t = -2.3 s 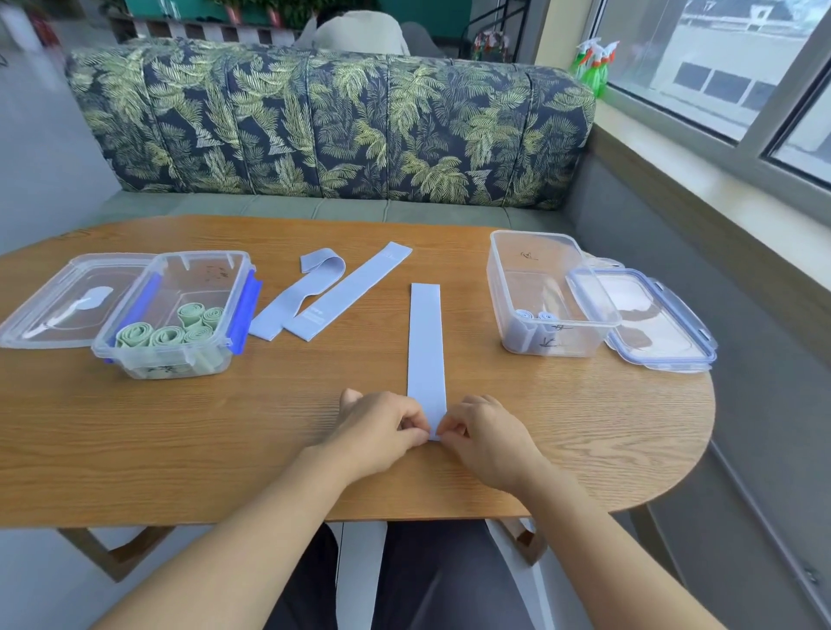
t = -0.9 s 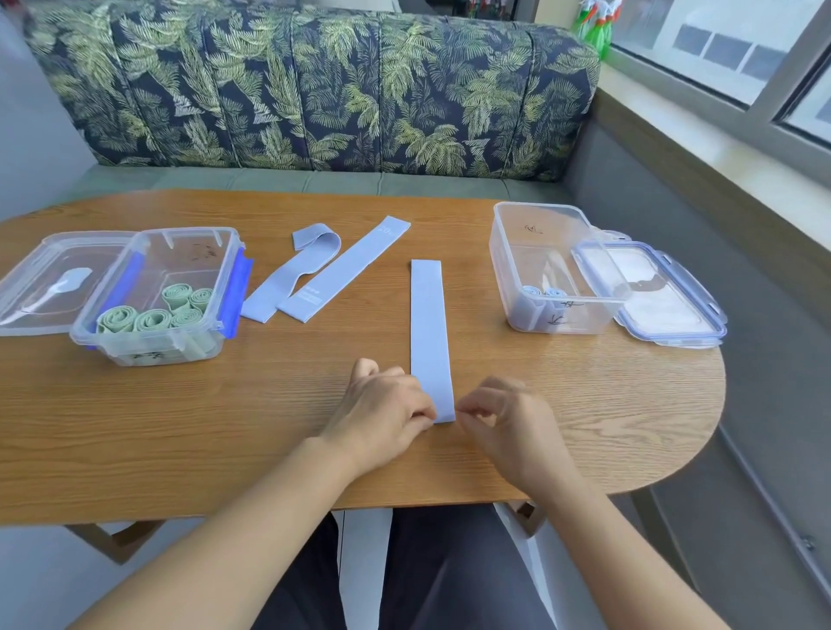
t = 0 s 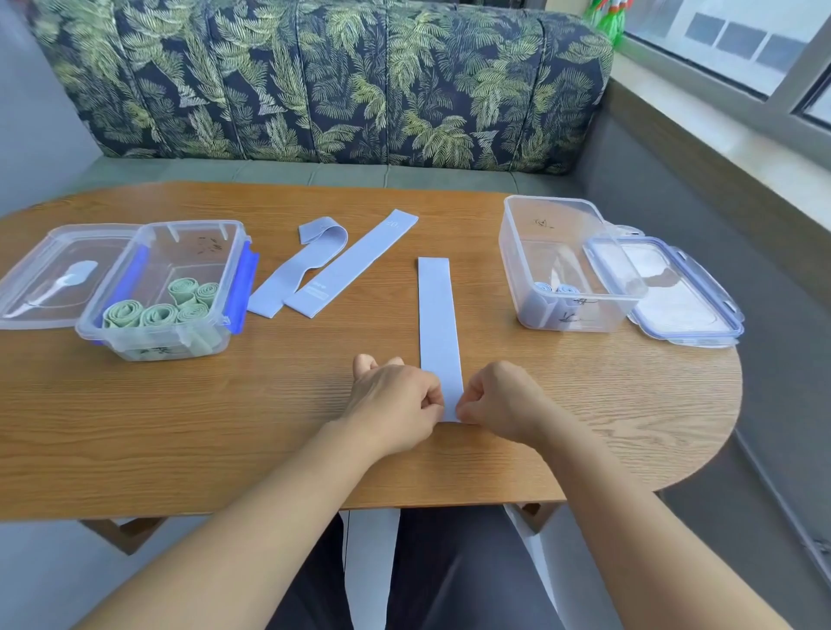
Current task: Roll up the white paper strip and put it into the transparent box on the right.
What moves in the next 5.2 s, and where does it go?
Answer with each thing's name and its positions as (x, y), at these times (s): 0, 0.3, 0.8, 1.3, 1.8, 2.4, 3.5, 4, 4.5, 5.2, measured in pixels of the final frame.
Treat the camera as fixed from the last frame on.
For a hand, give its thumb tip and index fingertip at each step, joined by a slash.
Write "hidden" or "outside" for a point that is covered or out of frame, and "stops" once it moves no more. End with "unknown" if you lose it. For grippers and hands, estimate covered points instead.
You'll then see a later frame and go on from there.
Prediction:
left hand: (442, 391)/(440, 404) (446, 390)/(437, 399) (447, 391)/(440, 397) (449, 392)/(438, 399) (453, 394)/(439, 401) (444, 397)/(441, 402) (435, 388)/(446, 389) (438, 396)/(446, 395) (439, 394)/(443, 397) (437, 377)/(434, 382)
right hand: (469, 409)/(471, 415) (468, 416)/(470, 419) (468, 415)/(475, 417) (458, 439)/(450, 436) (457, 436)/(461, 439) (453, 416)/(456, 427) (455, 394)/(467, 403) (474, 396)/(463, 392) (466, 408)/(459, 402) (471, 384)/(467, 394)

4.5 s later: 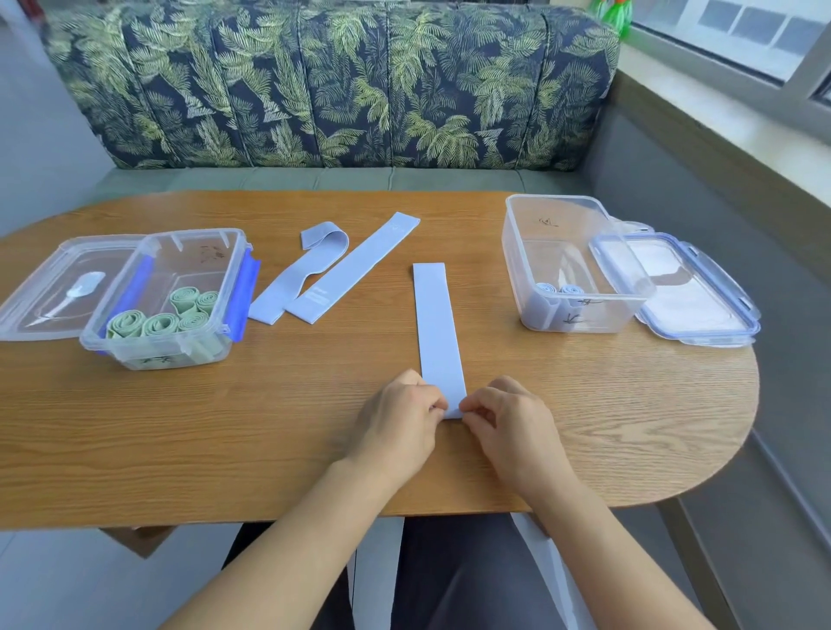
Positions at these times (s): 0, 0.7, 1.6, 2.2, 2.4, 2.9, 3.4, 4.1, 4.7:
white paper strip: (438, 340) (437, 336) (438, 333) (437, 328) (438, 327) (437, 326) (453, 357) stops
left hand: (439, 399)/(444, 402) (437, 381)/(434, 387) (438, 389)/(435, 393) (432, 372)/(422, 383) (430, 367)/(419, 383) (428, 372)/(425, 365) (436, 409)/(430, 402) (442, 407)/(441, 412) (439, 393)/(436, 407)
right hand: (467, 413)/(460, 407) (473, 389)/(468, 399) (468, 397)/(469, 400) (462, 379)/(473, 396) (461, 371)/(473, 396) (462, 370)/(466, 391) (472, 411)/(476, 435) (477, 404)/(487, 438) (475, 417)/(477, 436)

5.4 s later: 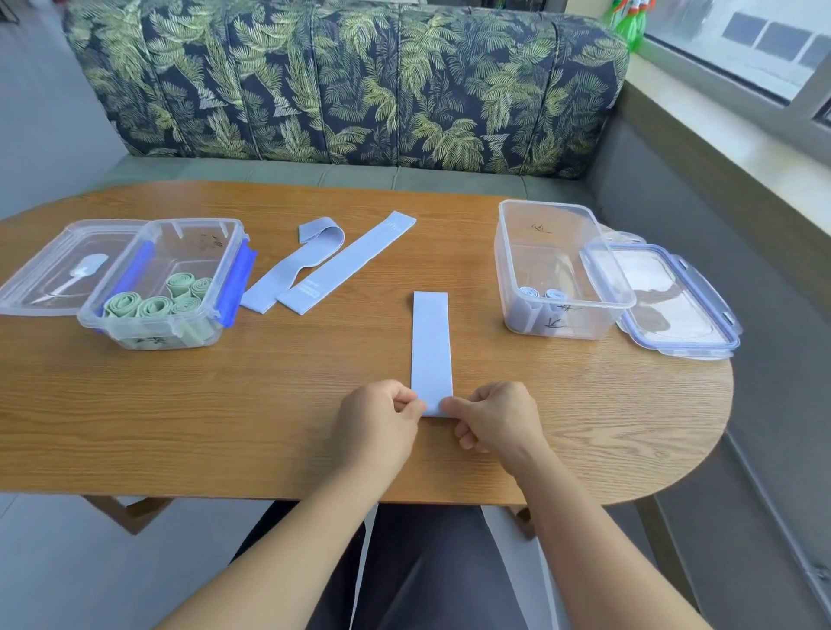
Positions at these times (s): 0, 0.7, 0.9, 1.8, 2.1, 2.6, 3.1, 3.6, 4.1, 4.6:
white paper strip: (431, 356) (431, 347) (431, 347) (436, 381) (437, 375) (436, 371) (436, 368) (436, 362) (435, 359) (434, 373)
left hand: (417, 396)/(419, 397) (420, 368)/(409, 386) (417, 365)/(408, 389) (416, 415)/(418, 426) (417, 398)/(413, 413) (417, 385)/(413, 404) (418, 398)/(417, 399) (422, 376)/(414, 388) (422, 364)/(416, 379) (414, 390)/(419, 401)
right hand: (443, 402)/(458, 420) (448, 386)/(455, 405) (447, 385)/(457, 407) (453, 423)/(468, 449) (453, 404)/(468, 434) (454, 399)/(461, 422) (452, 394)/(459, 418) (454, 372)/(465, 407) (452, 386)/(454, 399) (455, 399)/(451, 414)

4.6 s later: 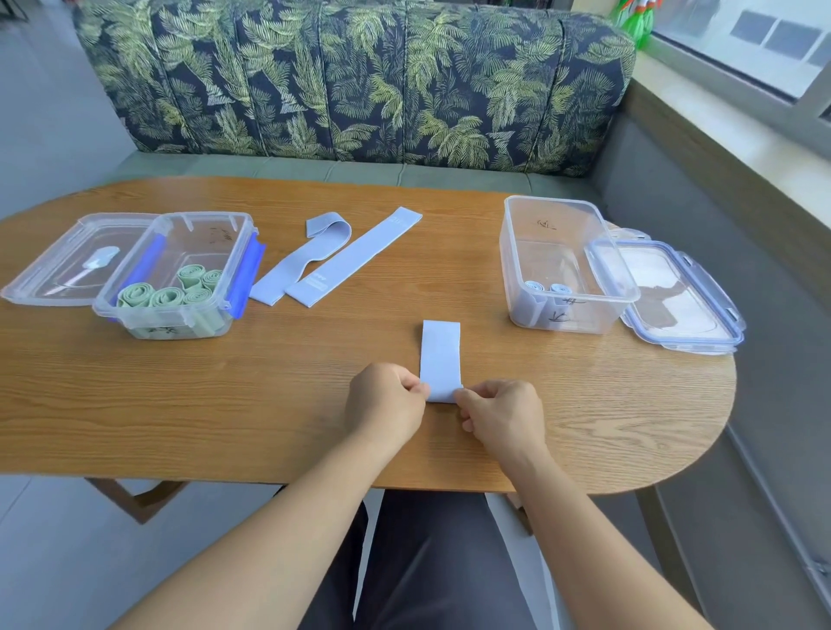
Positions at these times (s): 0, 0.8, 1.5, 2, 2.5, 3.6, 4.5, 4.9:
white paper strip: (440, 364) (445, 385) (444, 379) (445, 378) (444, 376) (446, 368) (444, 368) (444, 361)
left hand: (420, 380)/(425, 391) (427, 392)/(426, 403) (430, 374)/(417, 387) (434, 390)/(428, 387) (435, 392)/(424, 393) (426, 365)/(430, 374) (421, 370)/(425, 367) (425, 350)/(421, 364)
right hand: (461, 390)/(457, 404) (463, 406)/(463, 422) (463, 385)/(466, 408) (462, 383)/(467, 406) (468, 399)/(462, 409) (478, 387)/(470, 387) (462, 382)/(465, 397) (462, 360)/(468, 382)

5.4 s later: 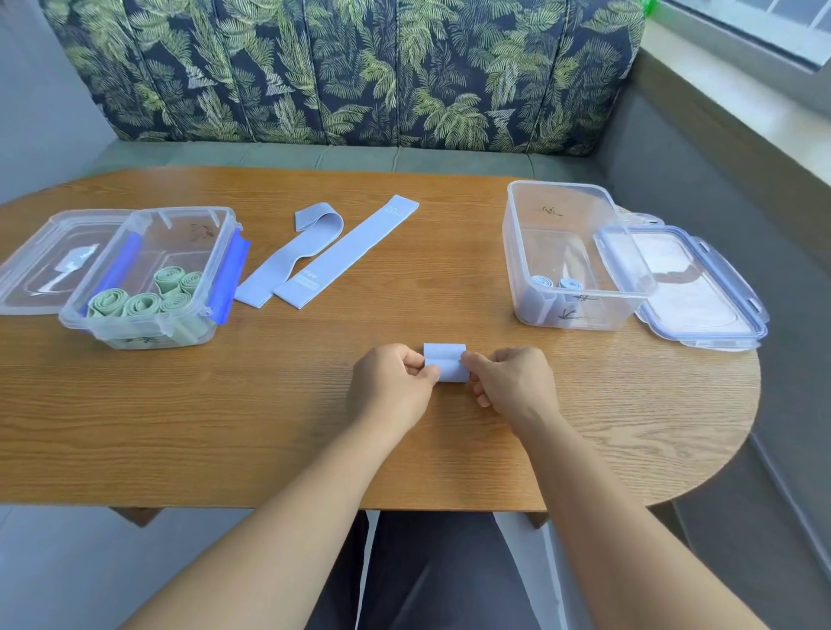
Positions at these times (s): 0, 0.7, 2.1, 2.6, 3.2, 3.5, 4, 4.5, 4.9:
white paper strip: (447, 364) (459, 407) (463, 394) (455, 380) (494, 339) (539, 332) (638, 237) (611, 294) (602, 302)
left hand: (433, 362)/(427, 362) (446, 405)/(436, 417) (466, 399)/(465, 382) (455, 382)/(469, 376) (510, 349)/(517, 333) (544, 339)/(560, 322) (569, 237)/(587, 221) (575, 255)/(589, 262) (569, 273)/(576, 285)
right hand: (467, 353)/(472, 382) (483, 412)/(477, 422) (475, 378)/(481, 393) (475, 373)/(472, 361) (514, 340)/(501, 334) (552, 330)/(536, 315) (655, 235)/(650, 238) (616, 277)/(631, 271) (593, 282)/(611, 275)

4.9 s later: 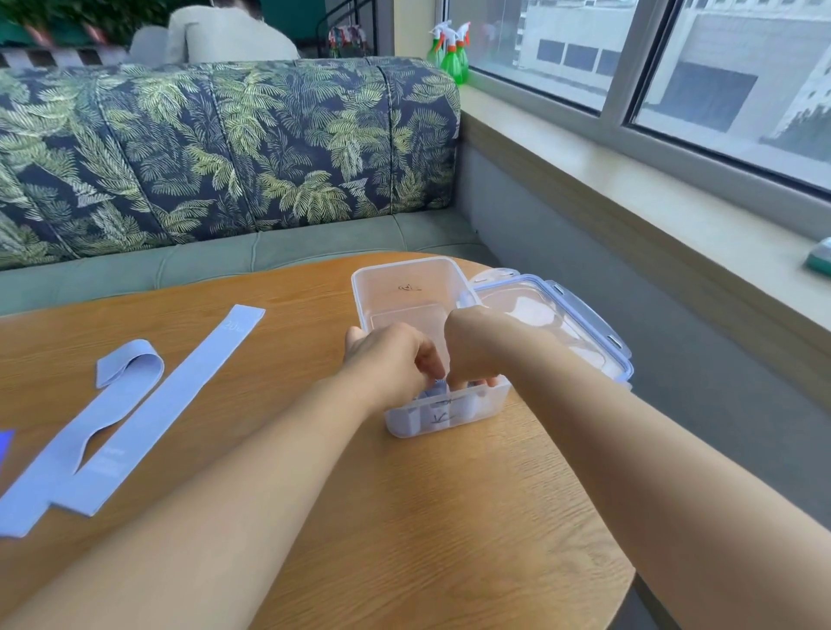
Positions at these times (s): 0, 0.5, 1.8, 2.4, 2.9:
left hand: (431, 367)/(439, 385) (433, 371)/(445, 381) (438, 360)/(447, 368) (433, 357)/(440, 363) (432, 359)/(439, 366)

